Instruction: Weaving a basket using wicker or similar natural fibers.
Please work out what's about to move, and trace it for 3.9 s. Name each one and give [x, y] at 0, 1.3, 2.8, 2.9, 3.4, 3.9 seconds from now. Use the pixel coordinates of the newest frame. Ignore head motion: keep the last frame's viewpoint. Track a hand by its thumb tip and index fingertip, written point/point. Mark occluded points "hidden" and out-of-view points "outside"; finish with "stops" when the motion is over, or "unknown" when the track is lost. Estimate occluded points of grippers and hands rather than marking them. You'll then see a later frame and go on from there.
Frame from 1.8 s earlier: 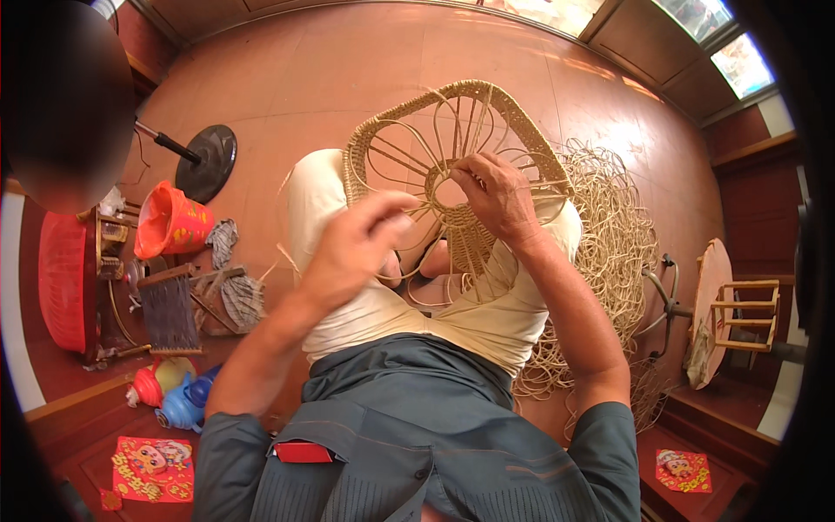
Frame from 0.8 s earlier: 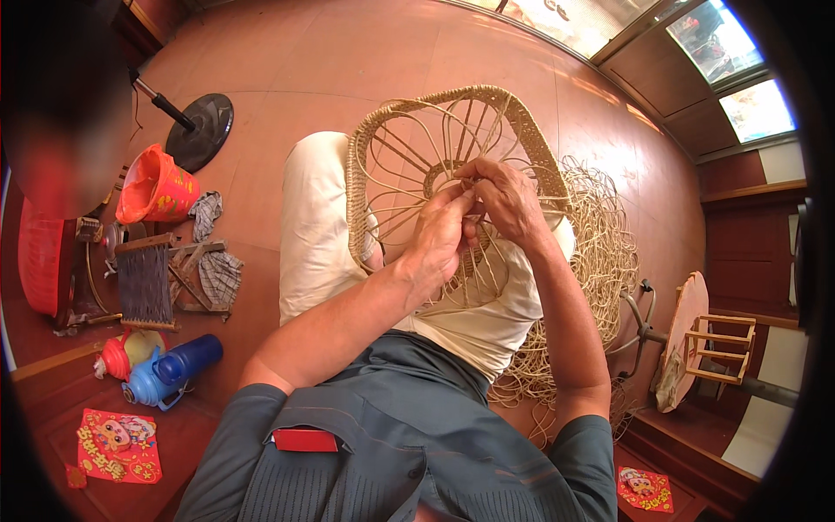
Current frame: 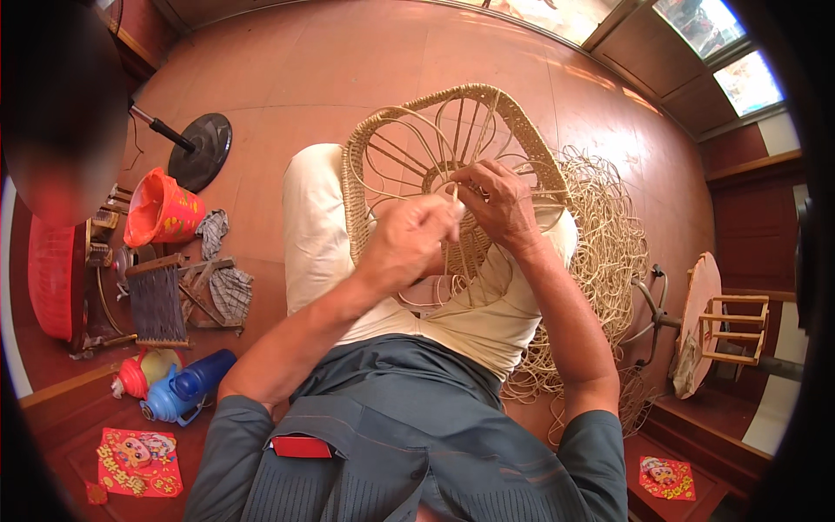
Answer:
twisted fiber weaving strand: [454, 202] [437, 166] [472, 126] [472, 126] [488, 107] [500, 115]
left hand: [449, 201]/[444, 232] [436, 159]/[431, 151] [484, 79]/[471, 77] [484, 79]/[472, 77] [487, 87]/[475, 82] [492, 110]/[481, 97]
right hand: [458, 187]/[458, 179] [447, 183]/[458, 177] [455, 190]/[469, 189] [465, 190]/[476, 183] [545, 105]/[542, 91] [501, 129]/[518, 123]

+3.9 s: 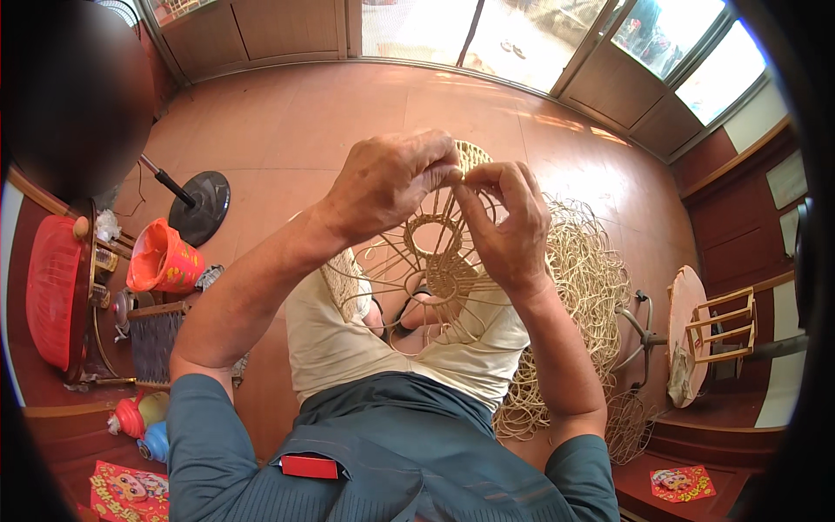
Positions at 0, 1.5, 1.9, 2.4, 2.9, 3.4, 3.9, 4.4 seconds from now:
partly woven wicker basket: [434, 235] [448, 244] [461, 227] [468, 226] [475, 231] [457, 240] [455, 239] [417, 213]
twisted fiber weaving strand: [459, 177] [477, 263] [473, 257] [468, 257] [466, 260] [471, 240] [471, 236] [433, 178]
left hand: [453, 174]/[444, 164] [469, 163]/[463, 154] [448, 257]/[468, 236] [440, 261]/[466, 237] [442, 267]/[455, 251] [454, 227]/[470, 206] [450, 237]/[483, 226] [424, 263]/[451, 236]
right hand: [461, 189]/[474, 182] [481, 266]/[486, 248] [474, 265]/[481, 251] [468, 268]/[475, 257] [468, 267]/[479, 259] [476, 264]/[490, 252] [474, 263]/[489, 249] [471, 229]/[480, 201]

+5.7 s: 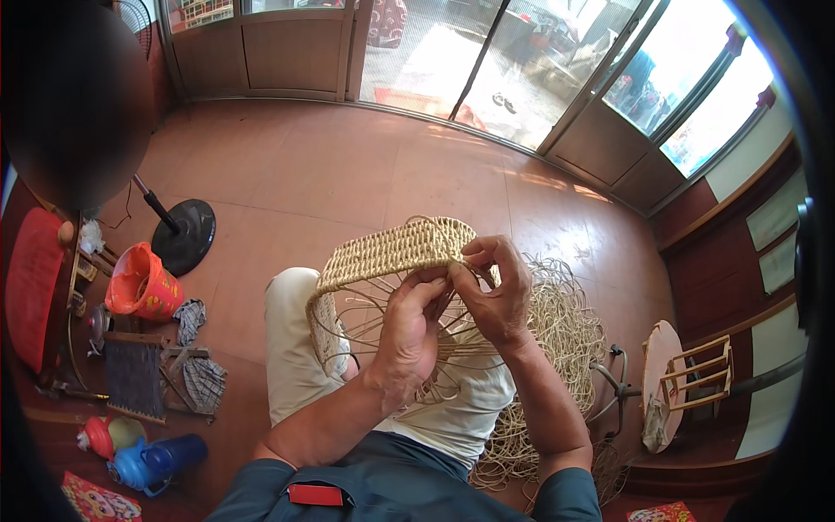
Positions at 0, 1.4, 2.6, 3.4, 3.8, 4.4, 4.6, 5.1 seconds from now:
twisted fiber weaving strand: [433, 224] [436, 242] [433, 266] [425, 275] [424, 276] [421, 273] [419, 276] [397, 389]
left hand: [436, 277]/[446, 264] [451, 291]/[451, 281] [411, 305]/[426, 286] [394, 319]/[417, 301] [392, 320]/[415, 303] [412, 316]/[412, 309] [413, 315]/[413, 307] [414, 340]/[407, 333]
right hand: [455, 264]/[468, 250] [459, 269]/[455, 253] [451, 236]/[454, 235] [408, 363]/[408, 342] [402, 361]/[403, 318] [394, 345]/[393, 311] [393, 335]/[393, 329] [389, 434]/[389, 438]

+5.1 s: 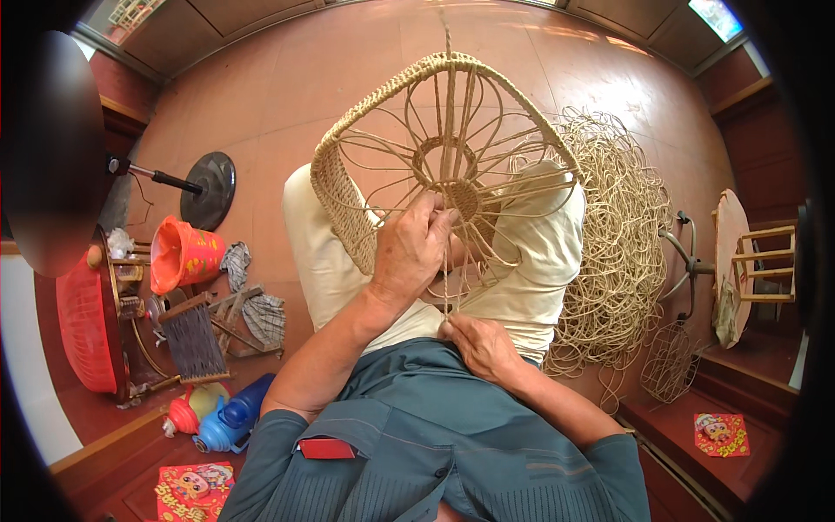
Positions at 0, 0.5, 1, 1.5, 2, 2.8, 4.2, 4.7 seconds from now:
twisted fiber weaving strand: [446, 274] [464, 313] [451, 326] [213, 137] [466, 158] [477, 199] [433, 192] [430, 194]
left hand: [453, 212]/[445, 206] [444, 224]/[446, 228] [421, 225]/[431, 247] unknown
right hand: [447, 328]/[449, 333] [531, 302]/[518, 276] [450, 187]/[450, 166] [451, 162]/[455, 155] [455, 170]/[447, 158] [462, 171]/[454, 159] [460, 171]/[446, 161] [465, 173]/[449, 164]

